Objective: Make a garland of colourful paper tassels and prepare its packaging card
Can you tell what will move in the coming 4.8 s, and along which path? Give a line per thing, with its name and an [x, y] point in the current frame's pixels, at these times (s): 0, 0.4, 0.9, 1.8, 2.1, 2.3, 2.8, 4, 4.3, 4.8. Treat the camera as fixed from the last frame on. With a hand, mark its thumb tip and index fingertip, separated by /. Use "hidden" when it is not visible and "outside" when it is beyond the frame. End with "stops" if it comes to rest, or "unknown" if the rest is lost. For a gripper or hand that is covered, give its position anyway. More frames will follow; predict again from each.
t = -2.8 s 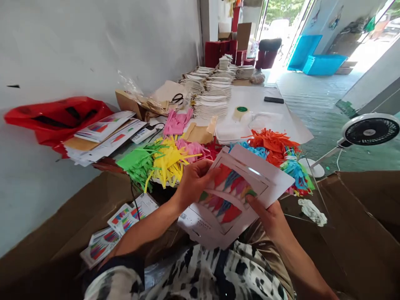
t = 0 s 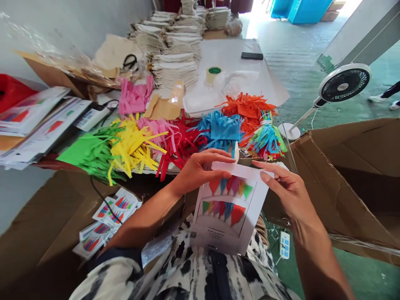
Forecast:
white printed packaging card: [228, 207] [227, 208] [226, 208] [229, 203] [231, 205] [257, 162] [273, 153] [266, 174] [254, 183] [253, 182]
left hand: [232, 175]/[234, 160] [236, 168]/[239, 160] [228, 166]/[233, 161] [236, 165]/[237, 153] [234, 160]/[239, 148] [212, 145]/[232, 139] [246, 203]/[245, 174] [265, 155]/[255, 141] [264, 163]/[255, 157] [261, 164]/[253, 158]
right hand: [260, 177]/[254, 167] [257, 176]/[252, 169] [255, 175]/[251, 170] [260, 171]/[260, 159] [270, 173]/[266, 161] [319, 154]/[319, 146] [346, 173]/[341, 167] [313, 169]/[283, 164] [297, 175]/[321, 163] [292, 186]/[291, 185]

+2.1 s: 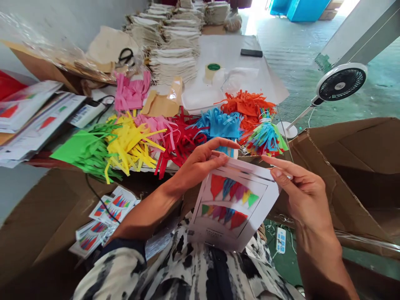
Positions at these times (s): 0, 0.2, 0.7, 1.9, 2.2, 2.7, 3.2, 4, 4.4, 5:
white printed packaging card: [232, 202] [257, 160] [273, 150] [266, 171] [254, 180] [254, 179] [245, 180] [253, 176] [255, 181] [271, 201]
left hand: [235, 158]/[240, 145] [213, 142]/[233, 136] [246, 200]/[244, 171] [266, 152]/[256, 138] [265, 160]/[256, 154] [262, 161]/[253, 155] [267, 170]/[259, 164] [271, 171]/[265, 164] [278, 174]/[268, 168] [302, 188]/[297, 180]
right hand: [270, 170]/[266, 158] [318, 151]/[318, 144] [343, 170]/[338, 165] [312, 166]/[282, 162] [297, 172]/[320, 160] [292, 183]/[291, 182] [283, 176]/[284, 179] [279, 183]/[290, 185] [281, 190]/[303, 192] [303, 204]/[331, 209]

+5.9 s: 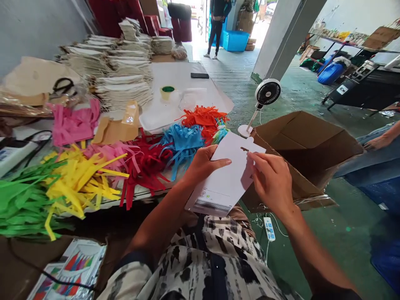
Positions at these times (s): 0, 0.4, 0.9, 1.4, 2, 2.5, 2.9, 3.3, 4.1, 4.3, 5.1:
white printed packaging card: [226, 175] [232, 168] [237, 193] [237, 191] [234, 183] [228, 182] [223, 176] [229, 179] [232, 173] [232, 174] [237, 175]
left hand: [232, 162]/[228, 157] [229, 161]/[226, 154] [242, 175]/[242, 157] [225, 160]/[225, 175] [207, 158]/[213, 161] [201, 157]/[206, 161] [197, 155]/[203, 160] [201, 160]/[204, 171] [208, 168]/[206, 182] [208, 169]/[208, 182] [211, 169]/[206, 162]
right hand: [254, 170]/[251, 155] [251, 165]/[254, 166] [246, 167]/[244, 166] [250, 163]/[262, 141] [258, 167]/[244, 159] [248, 169]/[235, 164] [239, 174]/[231, 170] [251, 169]/[241, 160] [250, 167]/[253, 151] [254, 165]/[261, 155] [265, 170]/[268, 168]

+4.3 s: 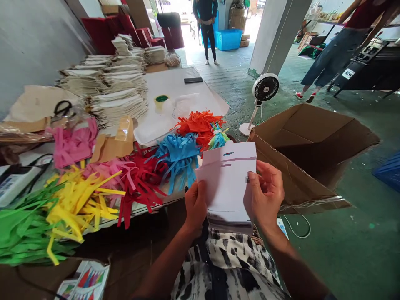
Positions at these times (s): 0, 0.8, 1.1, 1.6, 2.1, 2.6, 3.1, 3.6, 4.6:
white printed packaging card: [228, 185] [232, 186] [234, 187] [229, 189] [231, 187] [228, 191] [229, 192] [228, 188] [229, 196]
left hand: [201, 181]/[205, 193] [203, 183]/[199, 174] [204, 182]/[202, 182] [201, 180]/[198, 183] [201, 183]/[196, 186] [198, 180]/[195, 171] [199, 182]/[198, 177] [201, 184]/[198, 178] [205, 183]/[203, 186]
right hand: [250, 174]/[257, 162] [263, 179]/[266, 175] [263, 178]/[268, 175] [257, 179]/[258, 177] [261, 183]/[262, 186] [255, 186]/[256, 171] [255, 182]/[257, 173] [253, 181]/[254, 176] [250, 175]/[255, 178]

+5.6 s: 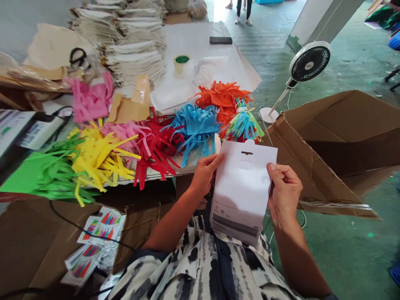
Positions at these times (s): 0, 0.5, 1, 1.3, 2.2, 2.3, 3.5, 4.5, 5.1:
white printed packaging card: [242, 190] [234, 189] [234, 182] [235, 182] [234, 179] [233, 178] [239, 188] [230, 208] [236, 220]
left hand: [225, 155]/[227, 159] [219, 151]/[220, 154] [217, 153]/[218, 156] [216, 154]/[218, 158] [219, 150]/[219, 153] [218, 148]/[219, 152] [227, 151]/[227, 161] [219, 169]/[223, 172] [229, 184]/[228, 178]
right hand: [269, 166]/[272, 170] [257, 173]/[255, 170] [258, 171]/[256, 171] [259, 172]/[257, 168] [268, 162]/[255, 165] [260, 166]/[253, 166] [265, 165]/[262, 171] [259, 180]/[251, 179] [257, 190]/[256, 189]

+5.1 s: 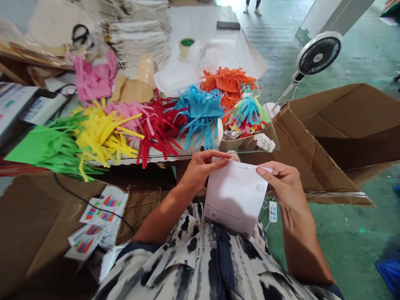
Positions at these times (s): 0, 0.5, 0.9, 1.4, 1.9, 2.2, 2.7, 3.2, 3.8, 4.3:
white printed packaging card: [236, 196] [256, 187] [256, 192] [250, 190] [252, 196] [251, 190] [261, 186] [244, 182] [246, 191] [254, 187]
left hand: [230, 160]/[229, 157] [253, 214]/[262, 212] [262, 231]/[267, 228] [261, 225]/[265, 221] [258, 193]/[262, 193] [258, 182]/[258, 178] [258, 189]/[270, 187] [255, 213]/[261, 211] [255, 223]/[258, 227] [260, 164]/[254, 164]
right hand: [257, 169]/[256, 170] [278, 203]/[280, 197] [286, 218]/[286, 222] [280, 212]/[280, 213] [261, 197]/[273, 200] [267, 185]/[271, 184] [271, 184]/[264, 177] [273, 208]/[272, 206] [266, 203]/[267, 208] [277, 172]/[273, 172]

